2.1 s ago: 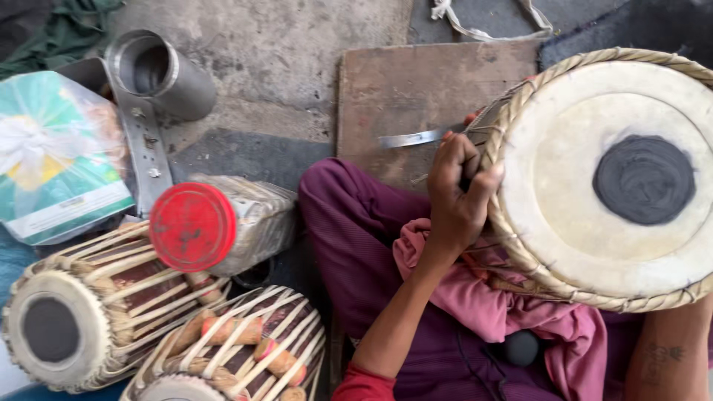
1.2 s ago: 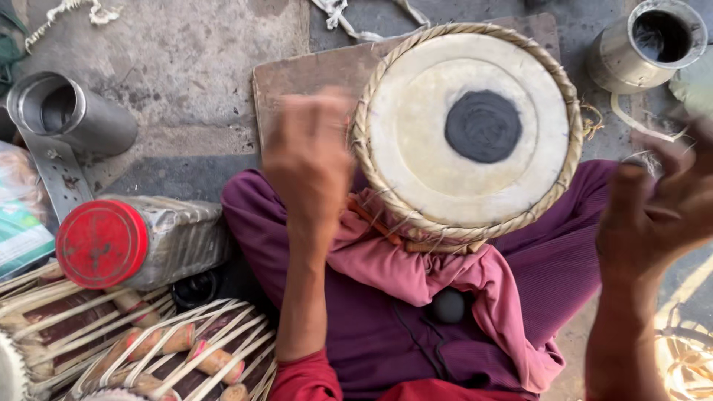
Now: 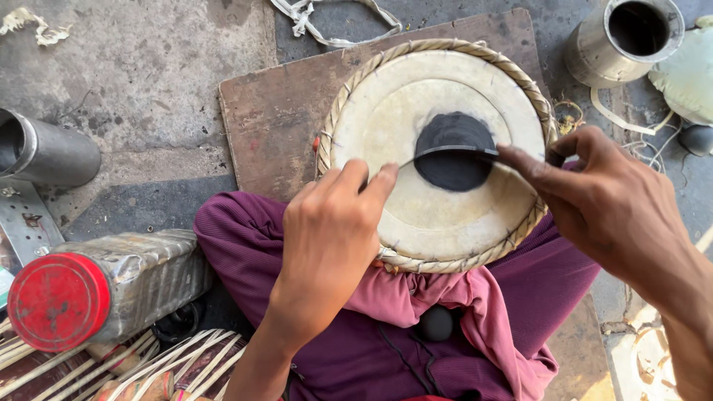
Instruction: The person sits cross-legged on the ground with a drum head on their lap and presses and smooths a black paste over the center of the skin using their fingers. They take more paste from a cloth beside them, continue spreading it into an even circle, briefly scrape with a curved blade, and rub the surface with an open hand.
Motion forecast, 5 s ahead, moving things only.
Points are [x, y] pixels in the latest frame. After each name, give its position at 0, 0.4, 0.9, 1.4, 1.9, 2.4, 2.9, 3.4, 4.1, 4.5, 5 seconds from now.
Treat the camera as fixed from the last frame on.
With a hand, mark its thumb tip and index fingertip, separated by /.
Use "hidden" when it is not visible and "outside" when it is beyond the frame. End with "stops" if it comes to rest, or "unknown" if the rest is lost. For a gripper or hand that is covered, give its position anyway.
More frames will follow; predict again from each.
thin curved metal blade: [451, 148] [456, 130] [469, 190] [477, 119] [710, 171] [682, 216] [640, 178] [610, 237] [671, 232] [652, 165] [688, 180]
left hand: [367, 198]/[393, 168] [379, 193]/[402, 151] [368, 228]/[413, 196] [390, 142]/[413, 119] [519, 226]/[511, 219] [556, 277]/[565, 281] [554, 254]/[554, 289] [558, 323]/[556, 396] [567, 319]/[565, 367] [545, 249]/[532, 258] [567, 263]/[550, 273]
right hand: [532, 183]/[513, 169] [554, 155]/[515, 141] [560, 223]/[510, 189] [559, 168]/[537, 144] outside [620, 276]/[698, 206] [551, 260]/[579, 255] [576, 305]/[642, 327] [597, 277]/[655, 266] [572, 235]/[561, 212] [695, 196]/[660, 191]

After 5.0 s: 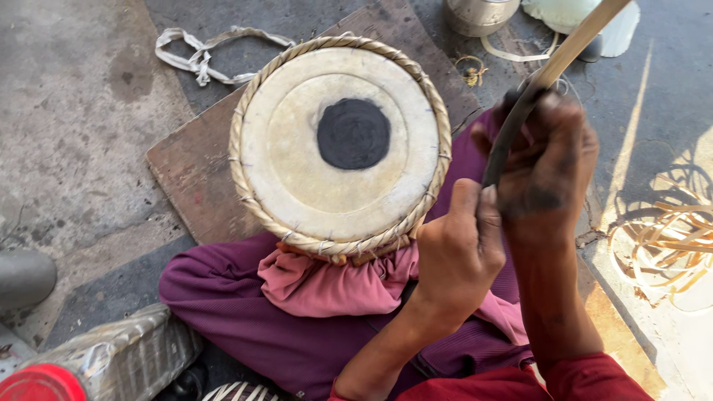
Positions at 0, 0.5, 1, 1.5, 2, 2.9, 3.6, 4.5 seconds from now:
tabla drum with black center: [340, 147] [340, 147] [340, 147] [340, 147] [340, 147] [340, 147] [364, 154] [360, 153]
thin curved metal blade: [540, 84] [507, 66] [347, 62] [401, 61] [598, 95] hidden hidden hidden
left hand: [489, 194]/[481, 209] [474, 177]/[478, 207] [363, 182]/[382, 206] [398, 180]/[409, 208] [508, 191]/[479, 159] [301, 196]/[308, 181] [284, 135]/[240, 92] [285, 140]/[236, 119]
right hand: [561, 95]/[534, 102] [543, 75]/[563, 70] [530, 63]/[512, 55] [525, 39]/[516, 35] [568, 112]/[551, 114] [513, 71]/[492, 64] [379, 186]/[375, 132] [383, 170]/[378, 122]

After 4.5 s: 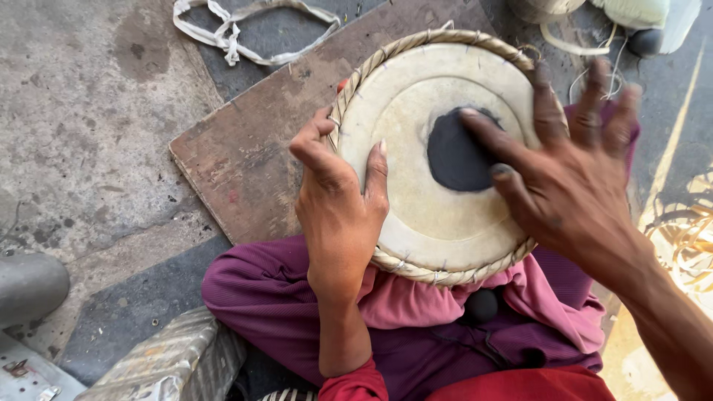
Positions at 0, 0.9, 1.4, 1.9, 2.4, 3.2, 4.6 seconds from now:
left hand: [378, 147]/[327, 121] [376, 147]/[340, 140] [371, 150]/[340, 143] [369, 153]/[345, 144] stops
right hand: [489, 184]/[474, 125] [463, 235]/[454, 165] [474, 225]/[460, 167] [493, 204]/[482, 148] [488, 176]/[472, 127] [475, 219]/[457, 162] [464, 208]/[450, 153]

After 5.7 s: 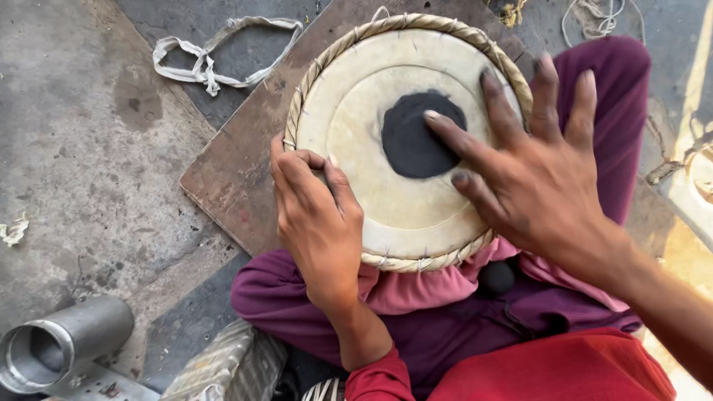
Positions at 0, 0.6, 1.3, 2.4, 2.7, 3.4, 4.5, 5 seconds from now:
tabla drum with black center: [409, 143] [408, 140] [410, 140] [409, 139] [412, 138] [397, 121] [380, 119] [396, 118]
left hand: [332, 162]/[314, 162] [334, 160]/[313, 160] [336, 161]/[315, 156] [338, 155]/[309, 157] [340, 158]/[315, 157] [506, 133]/[433, 135] [478, 125]/[478, 95] [441, 80]/[418, 28]
right hand: [448, 190]/[434, 130] [452, 187]/[433, 133] [456, 177]/[439, 124] [459, 163]/[436, 107] [440, 160]/[411, 115] outside outside outside

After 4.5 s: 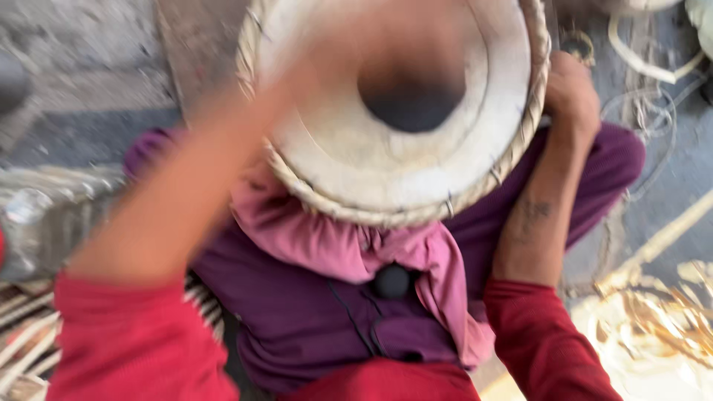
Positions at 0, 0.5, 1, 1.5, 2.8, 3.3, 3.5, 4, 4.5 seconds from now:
tabla drum with black center: [392, 84] [400, 87] [408, 77] [408, 77] [409, 83] [395, 89] [406, 110] [403, 117] [387, 90]
left hand: [462, 137]/[483, 110] [457, 63]/outside unknown
right hand: [584, 14]/[570, 2] [559, 23]/[545, 18] [532, 28]/[517, 30] [521, 19]/[507, 29] outside [572, 69]/[550, 58] [568, 234]/[556, 197] [508, 250]/[511, 225] [409, 283]/[414, 268]

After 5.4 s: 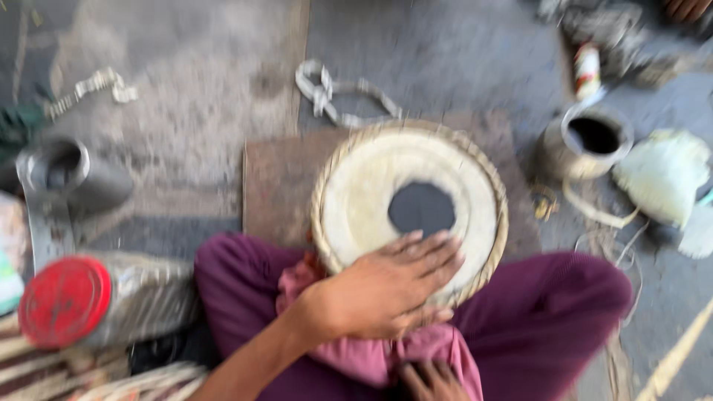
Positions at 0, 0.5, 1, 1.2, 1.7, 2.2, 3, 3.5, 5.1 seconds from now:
left hand: [446, 321]/[459, 259] [418, 282]/[397, 211] [443, 257]/[423, 191] [436, 310]/[424, 241] [432, 266]/[408, 196] [467, 244]/[460, 189] [456, 229]/[444, 171] [422, 333]/[456, 310] [360, 220]/[339, 175]

